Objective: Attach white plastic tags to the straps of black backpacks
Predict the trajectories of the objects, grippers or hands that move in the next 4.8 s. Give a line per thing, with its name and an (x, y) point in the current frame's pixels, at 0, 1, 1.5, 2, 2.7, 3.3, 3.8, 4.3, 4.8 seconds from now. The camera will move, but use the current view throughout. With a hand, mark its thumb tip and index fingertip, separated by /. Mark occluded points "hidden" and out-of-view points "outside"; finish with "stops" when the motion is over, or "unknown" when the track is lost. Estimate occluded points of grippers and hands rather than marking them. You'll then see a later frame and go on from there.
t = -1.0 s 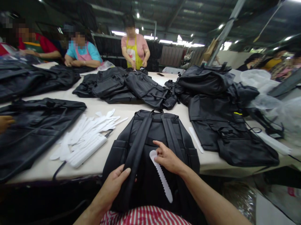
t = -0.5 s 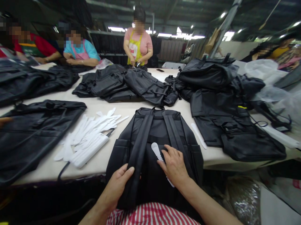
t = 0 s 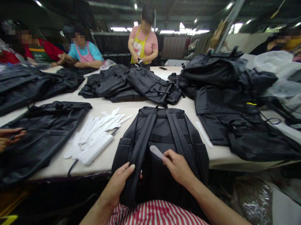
white serrated plastic tag: (165, 159) (148, 170) (143, 166) (142, 166) (138, 167) (135, 165) (134, 163) stops
left hand: (137, 164)/(139, 168) (137, 164)/(134, 157) (140, 166)/(140, 167) (139, 166)/(139, 163) (139, 166)/(140, 164) (139, 169)/(141, 167) (133, 164)/(134, 168) (131, 166)/(134, 168) (131, 167)/(133, 167)
right hand: (164, 159)/(163, 161) (148, 169)/(148, 172) (149, 167)/(147, 170) (154, 169)/(152, 167) (151, 172)/(142, 167) (138, 165)/(140, 169) (138, 163)/(140, 168) stops

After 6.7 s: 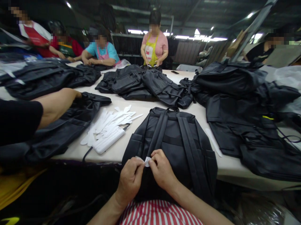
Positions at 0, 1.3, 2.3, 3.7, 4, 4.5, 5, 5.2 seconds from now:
black backpack: (171, 151) (172, 151) (171, 150) (168, 147) (168, 147) (171, 154) (176, 158) (182, 162)
white serrated plastic tag: (214, 142) (214, 142) (214, 142) (217, 135) (191, 156) (243, 176) (229, 221) (242, 206)
white serrated plastic tag: hidden hidden hidden hidden hidden (242, 191) outside hidden
left hand: (142, 164)/(143, 166) (145, 159)/(145, 159) (153, 155)/(149, 162) (173, 167)/(172, 160) (193, 162)/(192, 165) (198, 183)/(194, 190) (218, 195)/(214, 190) (211, 166)/(207, 160)
right hand: (152, 160)/(151, 164) (154, 154)/(157, 147) (154, 159)/(157, 142) (215, 133)/(216, 135) (193, 151)/(195, 155) (246, 170)/(239, 165) (221, 207)/(215, 202) (231, 196)/(222, 186)

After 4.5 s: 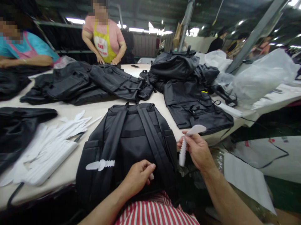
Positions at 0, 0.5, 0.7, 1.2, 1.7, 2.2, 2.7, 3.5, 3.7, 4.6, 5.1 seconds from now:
black backpack: (129, 149) (133, 151) (135, 152) (135, 151) (134, 147) (132, 148) (131, 149) (129, 149) (129, 148) (131, 149) (131, 150)
white serrated plastic tag: (185, 142) (182, 182) (187, 167) (159, 156) (159, 147) (156, 142) (163, 155) (151, 153) (153, 152) (156, 158) (172, 126)
white serrated plastic tag: (182, 155) (146, 174) stops
left hand: (155, 164)/(155, 171) (170, 166)/(169, 163) (154, 145)/(155, 140) (132, 129)/(135, 131) (148, 153)/(152, 155) (146, 164)/(149, 163) (141, 166)/(144, 164) (142, 169)/(143, 169) (134, 158)/(136, 157) (145, 165)/(149, 158) (147, 167)/(149, 163)
right hand: (184, 137)/(182, 135) (172, 174)/(170, 172) (174, 163)/(171, 157) (150, 157)/(151, 159) (153, 147)/(151, 147) (152, 143)/(148, 138) (154, 147)/(155, 156) (141, 149)/(147, 148) (142, 148)/(150, 148) (144, 155)/(149, 159) (165, 126)/(171, 122)

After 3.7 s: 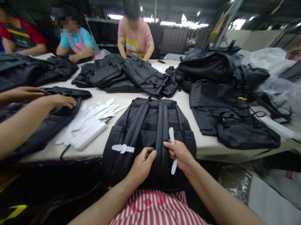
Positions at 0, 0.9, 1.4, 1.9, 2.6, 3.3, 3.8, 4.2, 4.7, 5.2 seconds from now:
black backpack: (150, 141) (152, 142) (151, 143) (149, 140) (150, 125) (151, 108) (152, 106) (151, 107) (154, 115) (151, 116)
white serrated plastic tag: (174, 150) (176, 157) (198, 128) (160, 99) (155, 79) (169, 96) (176, 118) (164, 137) (188, 135) (185, 132)
left hand: (155, 151)/(156, 151) (165, 161)/(167, 155) (166, 163)/(166, 160) (164, 163)/(167, 158) (162, 156)/(165, 153) (161, 118)/(161, 123) (157, 119)/(160, 121) (157, 120)/(158, 125) (159, 130)/(159, 133) (162, 129)/(163, 130)
right hand: (164, 143)/(170, 145) (163, 151)/(168, 156) (189, 127)/(196, 125) (157, 102)/(162, 99) (155, 84)/(157, 79) (166, 96)/(166, 98) (172, 117)/(169, 120) (164, 136)/(164, 137) (183, 128)/(176, 133) (188, 117)/(180, 120)

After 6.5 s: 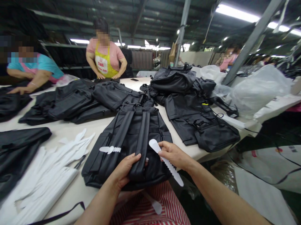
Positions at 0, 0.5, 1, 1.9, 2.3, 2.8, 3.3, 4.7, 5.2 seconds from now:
white serrated plastic tag: (166, 161) (167, 161) (163, 160) (153, 154) (149, 153) (147, 150) (148, 151) (139, 150) (140, 151)
left hand: (143, 156)/(145, 156) (143, 155)/(144, 157) (139, 151)/(140, 151) (145, 153)/(145, 151) (143, 154)/(144, 152) (143, 154)/(143, 154) (144, 155)/(144, 154) (146, 158)/(145, 155) (147, 158)/(146, 157)
right hand: (160, 154)/(155, 151) (161, 155)/(156, 155) (155, 154)/(155, 157) (149, 153)/(145, 154) (148, 151)/(143, 151) (160, 156)/(153, 149) (158, 148)/(155, 147) (142, 149)/(134, 148) (143, 150)/(135, 151)

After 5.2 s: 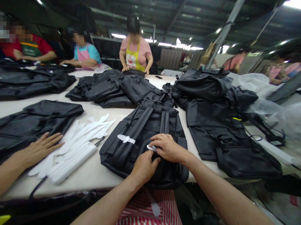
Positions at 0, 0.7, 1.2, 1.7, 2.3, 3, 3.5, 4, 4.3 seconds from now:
white serrated plastic tag: (153, 149) (160, 153) (182, 130) (152, 150) (157, 155) (158, 161) (159, 165) (156, 163) (153, 164)
white serrated plastic tag: hidden hidden hidden hidden (143, 149) (149, 148) (147, 150) (147, 145) (120, 121)
left hand: (159, 159)/(158, 156) (157, 154)/(157, 152) (154, 154)/(154, 146) (155, 152)/(157, 155) (156, 154)/(158, 154) (154, 155)/(156, 153) (153, 152)/(156, 152) (153, 154)/(157, 153) (153, 157)/(159, 155)
right hand: (157, 149)/(149, 147) (170, 159)/(172, 159) (196, 136)/(195, 138) (160, 154)/(158, 158) (158, 146)/(154, 147) (158, 152)/(156, 154) (157, 154)/(154, 151) (154, 142)/(151, 143) (120, 114)/(118, 116)

